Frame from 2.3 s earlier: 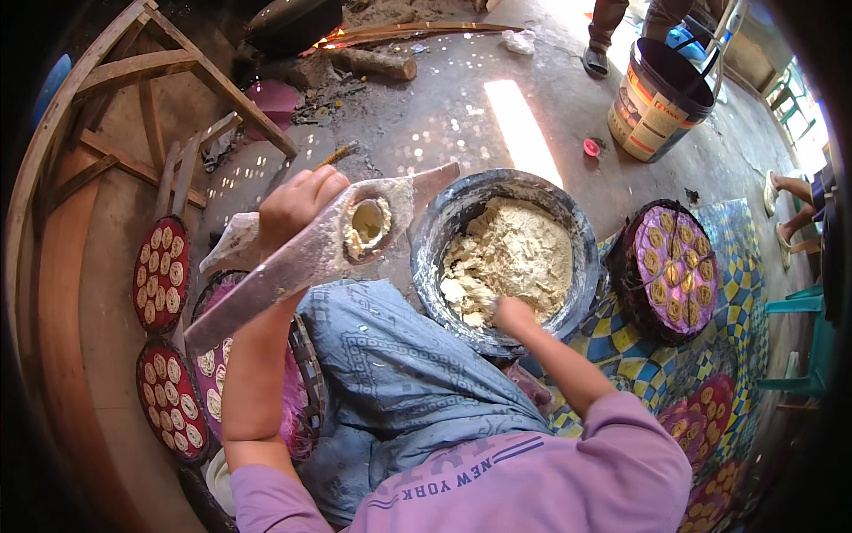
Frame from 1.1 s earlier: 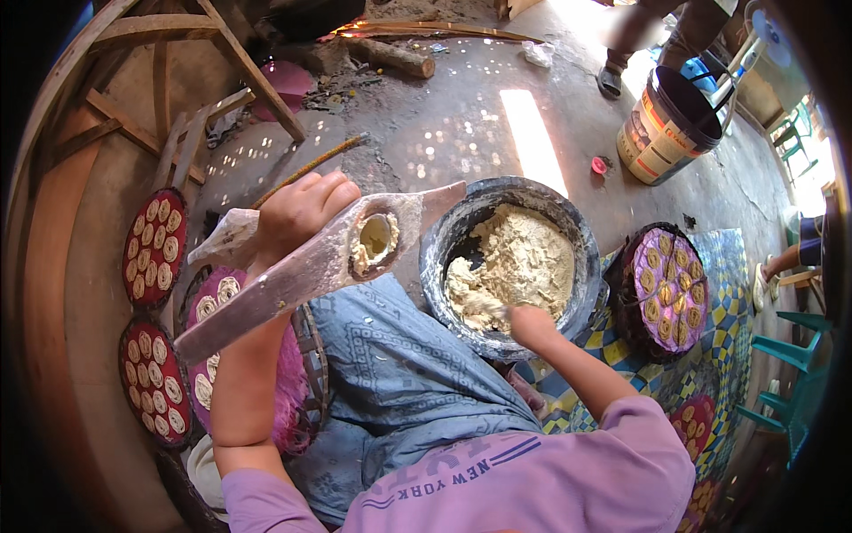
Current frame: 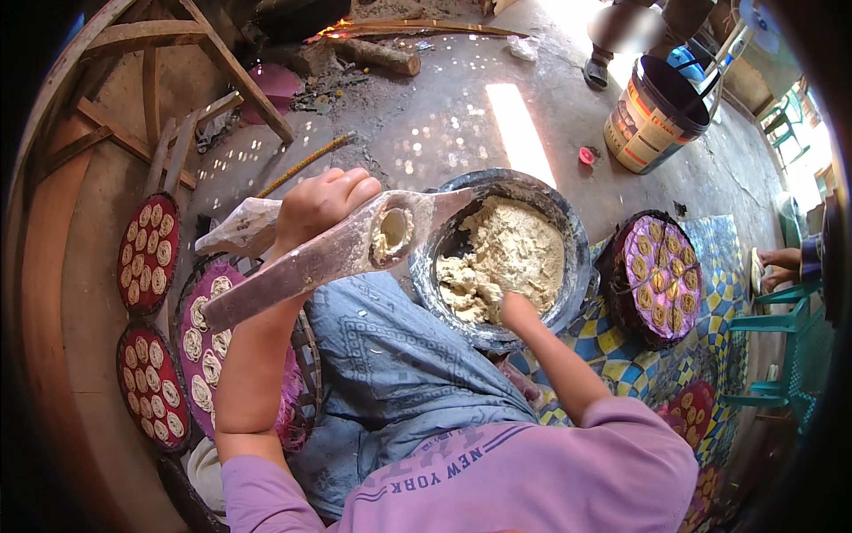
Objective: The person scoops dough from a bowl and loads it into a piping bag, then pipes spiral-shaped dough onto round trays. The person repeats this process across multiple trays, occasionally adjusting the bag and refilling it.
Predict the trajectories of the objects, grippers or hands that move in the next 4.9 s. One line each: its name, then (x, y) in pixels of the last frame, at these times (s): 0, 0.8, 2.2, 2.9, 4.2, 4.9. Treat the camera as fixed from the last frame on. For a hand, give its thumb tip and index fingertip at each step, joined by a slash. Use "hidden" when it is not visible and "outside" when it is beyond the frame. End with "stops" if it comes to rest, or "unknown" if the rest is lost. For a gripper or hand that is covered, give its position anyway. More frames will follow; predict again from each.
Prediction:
wooden dough press handle with brass cylinder: (383, 233) (378, 239) (373, 249) (380, 246) (404, 239) (397, 239)
wooden T-shaped plunger: (250, 227) (247, 236) (247, 244) (249, 249) (273, 229) (264, 235)
dough-covered spatula: (494, 300) hidden (466, 302) (478, 285) (480, 317) (481, 281)
left hand: (371, 215)/(367, 194) (369, 222)/(365, 198) (364, 227)/(357, 210) (375, 231)/(367, 215) (399, 225)/(396, 207) (388, 224)/(384, 211)
right hand: (501, 305)/(504, 305) (438, 302)/(439, 307) (476, 313)/(479, 314) (489, 298)/(492, 299) (496, 327)/(494, 319) (495, 296)/(493, 292)

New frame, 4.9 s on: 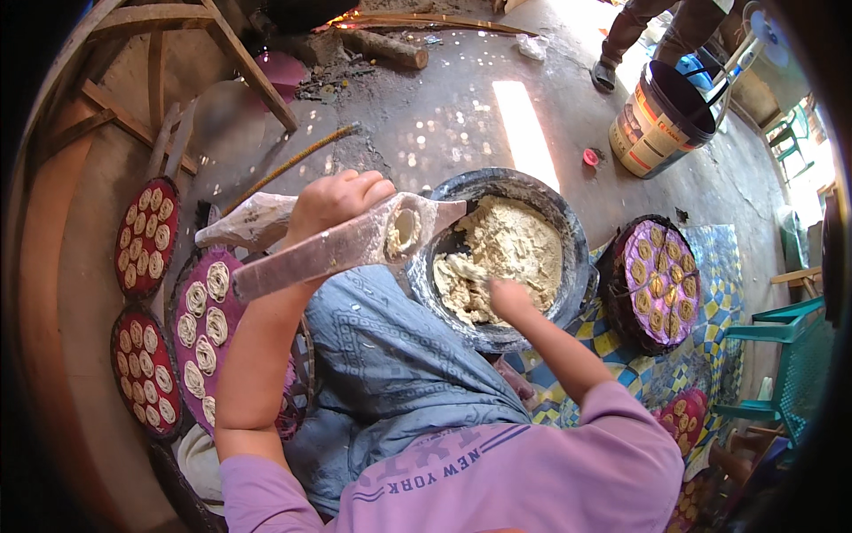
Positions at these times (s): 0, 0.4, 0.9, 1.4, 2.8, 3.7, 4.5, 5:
wooden dough press handle with brass cylinder: (395, 231) (420, 237) (424, 233) (402, 198) (401, 193) (366, 330) (306, 416) (233, 471)
wooden T-shaped plunger: (261, 221) (282, 218) (300, 226) (279, 226) (281, 228) (170, 230) (248, 396) (170, 419)
dough-covered spatula: (479, 277) (496, 327) (525, 271) (509, 247) (501, 236) hidden hidden hidden
left hand: (387, 215)/(384, 201) (417, 226)/(410, 213) (441, 231)/(432, 214) (417, 195)/(410, 186) (435, 191)/(416, 183) (213, 259)/(222, 261) (336, 427)/(317, 393) (109, 479)/(80, 388)
right hand: (492, 293)/(491, 289) (510, 334)/(504, 326) (566, 290)/(544, 292) (584, 283)/(562, 256) (562, 275)/(549, 244) (424, 279)/(348, 341) (295, 442)/(239, 365) (280, 344)/(328, 419)

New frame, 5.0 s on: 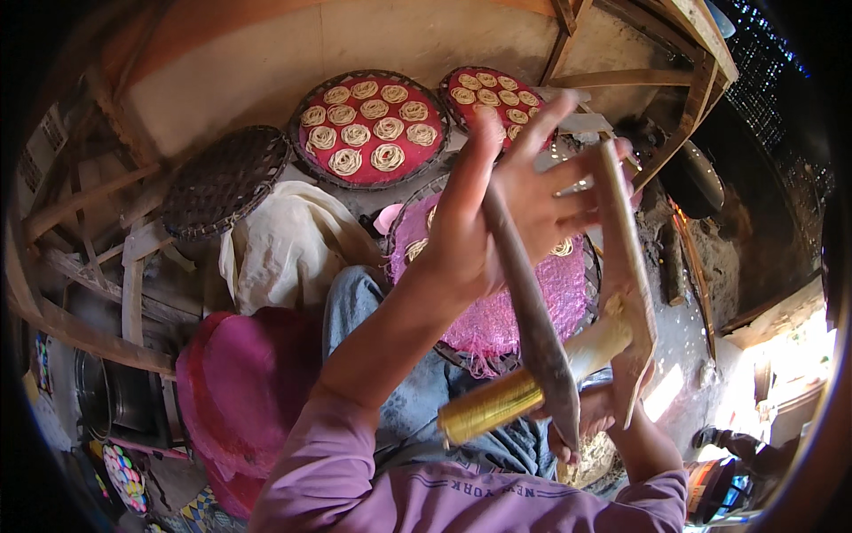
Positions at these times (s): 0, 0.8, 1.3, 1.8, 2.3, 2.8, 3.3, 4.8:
wooden dough press handle with brass cylinder: (546, 373) (478, 280) (489, 282) (484, 271) (461, 260) (501, 239) (508, 245) (537, 288)
wooden T-shaped plunger: (631, 313) (503, 231) (514, 241) (495, 231) (474, 215) (523, 207) (529, 210) (560, 259)
left hand: (452, 116)/(571, 112) (341, 152)/(386, 128) (351, 161)/(399, 143) (358, 169)/(382, 156) (309, 132)/(340, 118) (394, 133)/(429, 126) (395, 129)/(426, 125) (428, 163)/(469, 166)
right hand: (648, 373)/(539, 409) (562, 258)/(535, 296) (566, 268)/(544, 300) (527, 259)/(478, 278) (507, 253)/(470, 265) (563, 215)/(544, 261) (575, 221)/(558, 275) (606, 271)/(589, 334)

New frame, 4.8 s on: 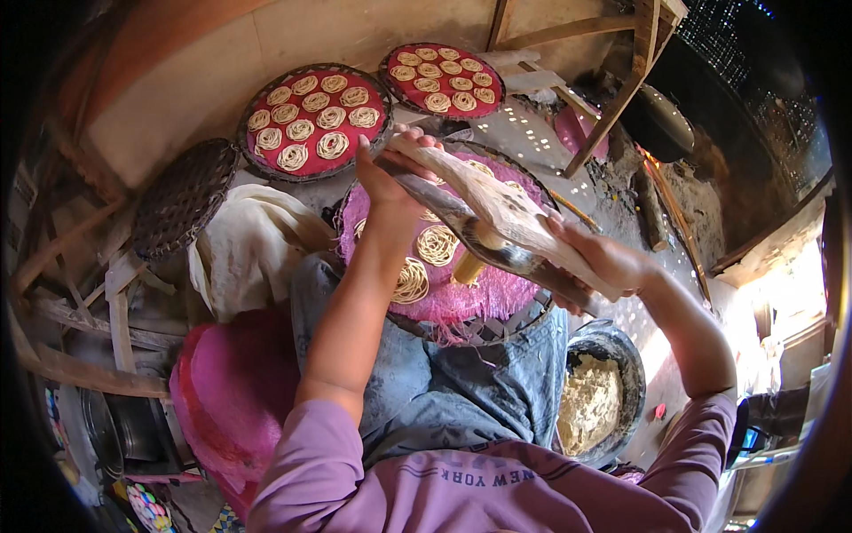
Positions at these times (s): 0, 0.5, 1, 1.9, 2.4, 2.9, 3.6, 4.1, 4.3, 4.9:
wooden dough press handle with brass cylinder: (486, 245) (505, 258) (502, 252) (519, 221) (532, 221) (514, 216) (547, 211) (540, 204) (553, 217) (540, 213)
wooden T-shaped plunger: (506, 212) (516, 226) (503, 223) (523, 189) (536, 193) (516, 191) (552, 187) (545, 182) (560, 196) (547, 188)
left hand: (360, 141)/(399, 136) (373, 146)/(406, 149) (380, 151)/(390, 155) (387, 122)/(424, 119) (407, 129)/(438, 128) (391, 129)/(407, 136) (440, 120)/(474, 120) (434, 104)/(464, 111) (448, 122)/(475, 130) (435, 115)/(452, 128)
right hand: (558, 216)/(554, 286) (566, 231)/(559, 286) (530, 233)/(487, 262) (567, 189)/(573, 248) (582, 200)/(580, 247) (538, 213)/(507, 227) (584, 192)/(582, 236) (587, 191)/(595, 241) (597, 203)/(596, 244) (565, 204)/(533, 224)

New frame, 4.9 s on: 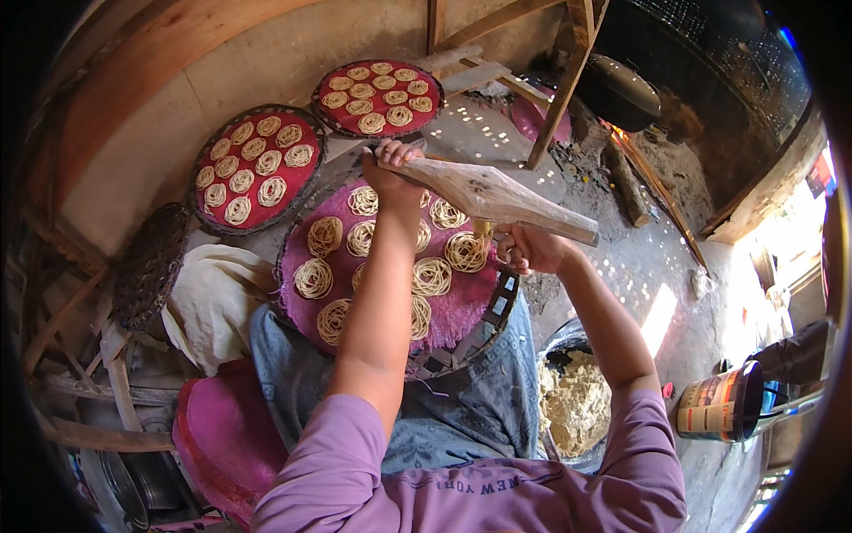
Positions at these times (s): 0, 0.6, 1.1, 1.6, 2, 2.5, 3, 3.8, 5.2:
wooden dough press handle with brass cylinder: (485, 221) (442, 278) (558, 418) (566, 382) (599, 362) (666, 259) (615, 341) (613, 346) (640, 324)
wooden T-shaped plunger: (487, 193) (454, 232) (580, 412) (641, 426) (586, 378) (586, 323) (581, 256) (564, 261) (571, 267)
dough-covered spatula: (550, 446) (550, 446) (550, 446) (550, 446) (550, 446) (562, 405) (560, 443) (658, 408) (636, 375)
left hand: (358, 143)/(373, 153) (371, 298)/(420, 217) (553, 447)/(541, 444) (555, 399)/(563, 389) (606, 370)/(621, 342) (666, 289)/(684, 248) (615, 328)/(626, 321) (612, 350)/(619, 334) (639, 328)/(644, 312)
right hand: (510, 207)/(480, 234) (564, 326)/(539, 253) (617, 398)/(587, 365) (698, 369)/(700, 355) (599, 407)/(591, 404) (552, 411)/(552, 410) (552, 451)/(549, 449) (631, 438)/(640, 415) (602, 409)/(599, 399)

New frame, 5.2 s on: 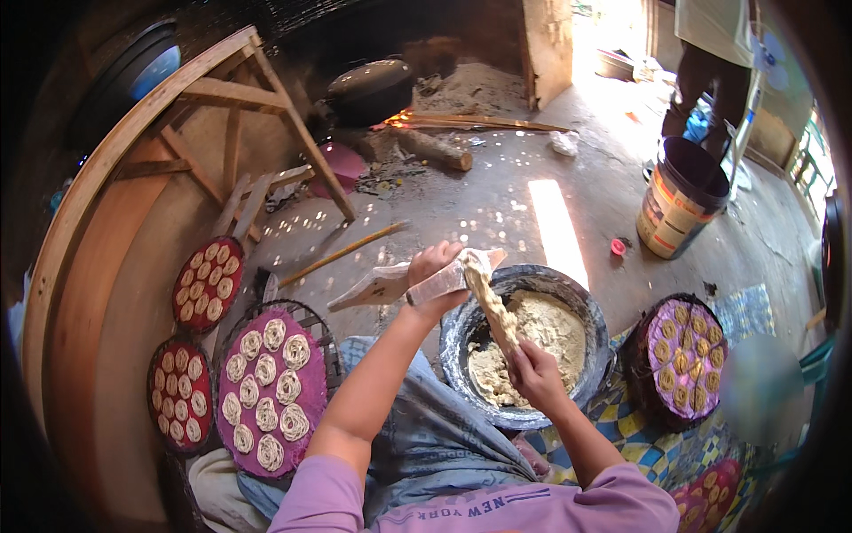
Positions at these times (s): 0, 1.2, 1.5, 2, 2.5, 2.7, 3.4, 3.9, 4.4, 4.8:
wooden dough press handle with brass cylinder: (459, 273) (300, 455) (319, 495) (357, 531) stops
wooden T-shaped plunger: (382, 285) (340, 367) (330, 453) (326, 504) stops
round tray with purple mesh and dough spirals: (274, 389) (274, 389) (274, 389) (304, 373) (291, 384) (255, 403) (178, 506) (179, 512) (170, 518) (170, 518)
dark woven bamboo tray: hidden (177, 504) (177, 504) (177, 504) (182, 504) outside hidden outside (232, 451) (282, 388)
left hand: (473, 271)/(460, 258) (334, 446)/(321, 429) (366, 487)/(348, 457) outside (198, 532)/(202, 529) outside unknown
right hand: (518, 355)/(510, 348) (320, 444)/(289, 356) (341, 502)/(279, 441) (355, 311)/(353, 304) (344, 319)/(338, 324) (299, 341)/(294, 345) (188, 483)/(186, 488) (171, 468)/(185, 468) (238, 369)/(241, 360) (321, 311)/(321, 297)

